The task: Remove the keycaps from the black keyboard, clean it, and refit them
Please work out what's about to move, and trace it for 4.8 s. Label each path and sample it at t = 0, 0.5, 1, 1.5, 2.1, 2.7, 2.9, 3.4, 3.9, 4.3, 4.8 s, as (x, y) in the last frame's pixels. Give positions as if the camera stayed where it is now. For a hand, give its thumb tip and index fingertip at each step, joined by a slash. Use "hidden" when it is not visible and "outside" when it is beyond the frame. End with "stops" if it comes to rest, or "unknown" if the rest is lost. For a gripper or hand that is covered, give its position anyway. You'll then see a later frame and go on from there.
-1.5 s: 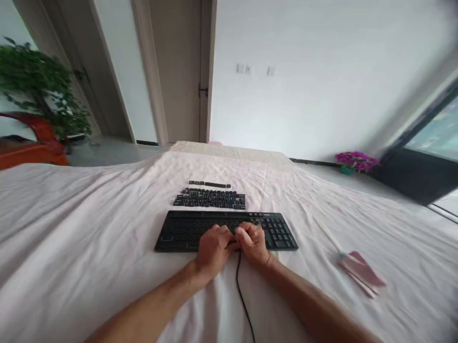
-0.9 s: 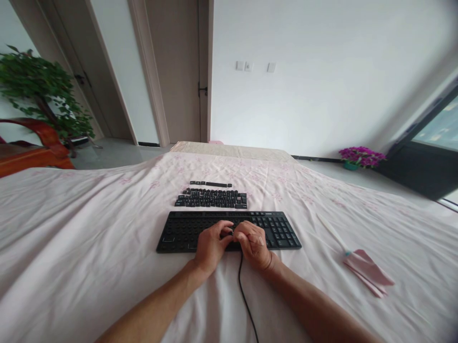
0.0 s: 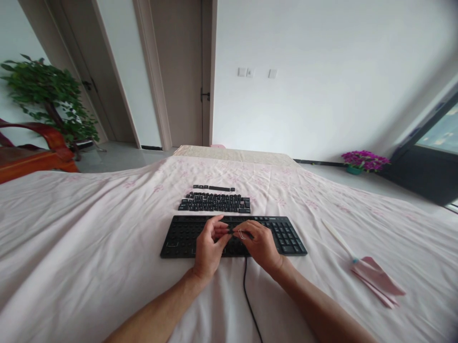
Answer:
wire keycap puller: (244, 234) (244, 239) hidden hidden hidden (267, 203) (265, 217) (252, 237) (253, 238) (252, 238) (256, 240)
black keycap: (231, 232) (233, 233) (248, 194) (238, 188) stops
left hand: (230, 233)/(223, 217) (228, 233)/(223, 220) (224, 234)/(227, 222) (226, 235)/(234, 234) (227, 239)/(237, 233) (231, 246)/(228, 220) (226, 233)/(227, 219) (236, 246)/(241, 243) (247, 255)/(246, 248) (248, 250)/(245, 248) (248, 247)/(247, 250)
right hand: (238, 231)/(235, 232) (241, 233)/(237, 235) (248, 196)/(248, 198) (244, 189)/(242, 188) (246, 187)/(245, 189) (265, 187)/(256, 201) (261, 201)/(255, 212) (254, 222)/(250, 232) (244, 234)/(247, 244) (240, 241)/(243, 251) (247, 234)/(249, 250)

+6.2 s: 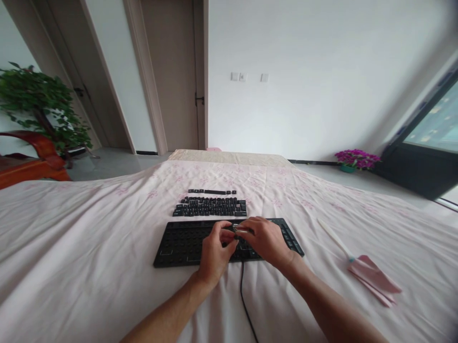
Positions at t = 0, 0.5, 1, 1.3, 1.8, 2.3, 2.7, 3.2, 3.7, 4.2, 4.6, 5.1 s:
wire keycap puller: (243, 230) hidden hidden hidden (262, 209) (259, 239) (258, 249) (265, 248) (264, 244) (269, 240) (269, 243) (270, 238)
black keycap: (236, 235) (244, 199) (240, 192) stops
left hand: (236, 240)/(230, 225) (230, 239)/(233, 229) (232, 241)/(235, 233) (231, 242)/(235, 234) (242, 251)/(245, 244) (250, 263)/(250, 250) (254, 253)/(248, 255) (253, 257)/(252, 256) (256, 253)/(251, 253) (258, 255)/(254, 253) (253, 260)/(254, 250) (248, 247)/(249, 243)
right hand: (240, 230)/(239, 230) (248, 201)/(247, 201) (245, 191)/(243, 191) (243, 191)/(242, 192) (261, 194)/(252, 207) (256, 230)/(255, 243) (241, 249)/(245, 256) (245, 246)/(249, 256) (249, 241)/(254, 252) (265, 226)/(265, 247) (266, 228)/(265, 247) (268, 226)/(262, 238)

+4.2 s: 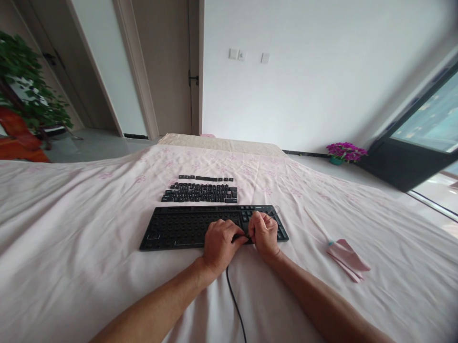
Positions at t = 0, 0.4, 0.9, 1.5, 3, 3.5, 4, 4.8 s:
wire keycap puller: (257, 226) (257, 228) (258, 223) (243, 215) hidden hidden hidden (251, 205)
black keycap: hidden hidden hidden (233, 221) (237, 179) stops
left hand: (246, 239)/(242, 237) (241, 243)/(242, 234) (236, 231)/(237, 228) (230, 222)/(234, 222) (229, 229)/(237, 231) (176, 212)/(175, 201) (168, 219)/(165, 208) (227, 209)/(234, 209)
right hand: (254, 213)/(253, 232) (255, 214)/(253, 232) (257, 212)/(250, 223) (239, 223)/(235, 220) (247, 180)/(245, 178) (273, 209)/(277, 219) (282, 209)/(279, 215) (244, 201)/(246, 206)

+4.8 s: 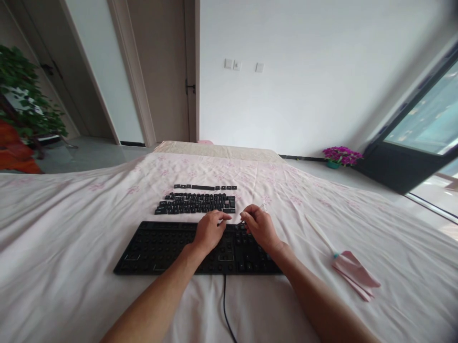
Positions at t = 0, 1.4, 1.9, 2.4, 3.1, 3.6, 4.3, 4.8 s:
wire keycap puller: (249, 216) (247, 217) (245, 222) (247, 222) (240, 219) (246, 221) (246, 225) (241, 213)
left hand: (225, 221)/(232, 220) (219, 225)/(231, 223) (221, 225)/(231, 225) (222, 225)/(232, 225) (230, 225)/(234, 224) (240, 229)/(238, 227) (232, 224)/(235, 212) (233, 223)/(232, 204)
right hand: (242, 212)/(244, 218) (240, 220)/(240, 223) (234, 228)/(234, 230) (236, 226)/(236, 229) (231, 224)/(231, 225) (236, 220)/(236, 224) (242, 216)/(236, 218) (237, 216)/(237, 217)

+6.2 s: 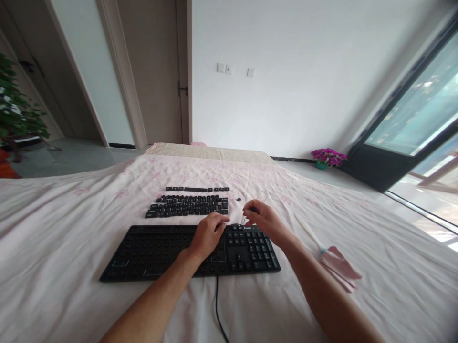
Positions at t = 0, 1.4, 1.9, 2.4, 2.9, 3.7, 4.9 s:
wire keycap puller: (248, 216) (244, 220) (240, 226) (247, 219) (240, 218) hidden (251, 217)
black keycap: hidden hidden hidden (233, 225) (231, 221) (245, 200) (245, 199)
left hand: (224, 223)/(231, 222) (238, 229)/(234, 229) (233, 225)/(234, 222) (231, 230)/(233, 217) (230, 226)/(227, 207) (228, 225)/(230, 212) (232, 229)/(237, 223)
right hand: (244, 212)/(244, 212) (237, 220)/(234, 227) (236, 225)/(229, 227) (242, 214)/(235, 218) (234, 219)/(234, 220) (248, 198)/(245, 199) (247, 212)/(241, 216)

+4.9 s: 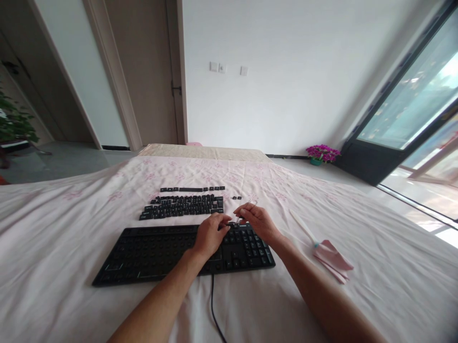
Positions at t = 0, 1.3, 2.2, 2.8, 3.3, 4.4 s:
wire keycap puller: (245, 214) (240, 216) (244, 221) (239, 215) (256, 200) (261, 193)
black keycap: hidden hidden hidden (231, 220) (245, 204) (244, 198)
left hand: (227, 228)/(232, 221) (227, 228)/(231, 223) (237, 225)/(233, 229) (229, 219)/(229, 208) (227, 217)/(226, 207) (222, 211)/(222, 204)
right hand: (241, 210)/(235, 214) (234, 216)/(231, 223) (241, 217)/(236, 225) (235, 215)/(231, 217) (248, 204)/(246, 203) (257, 191)/(250, 199)

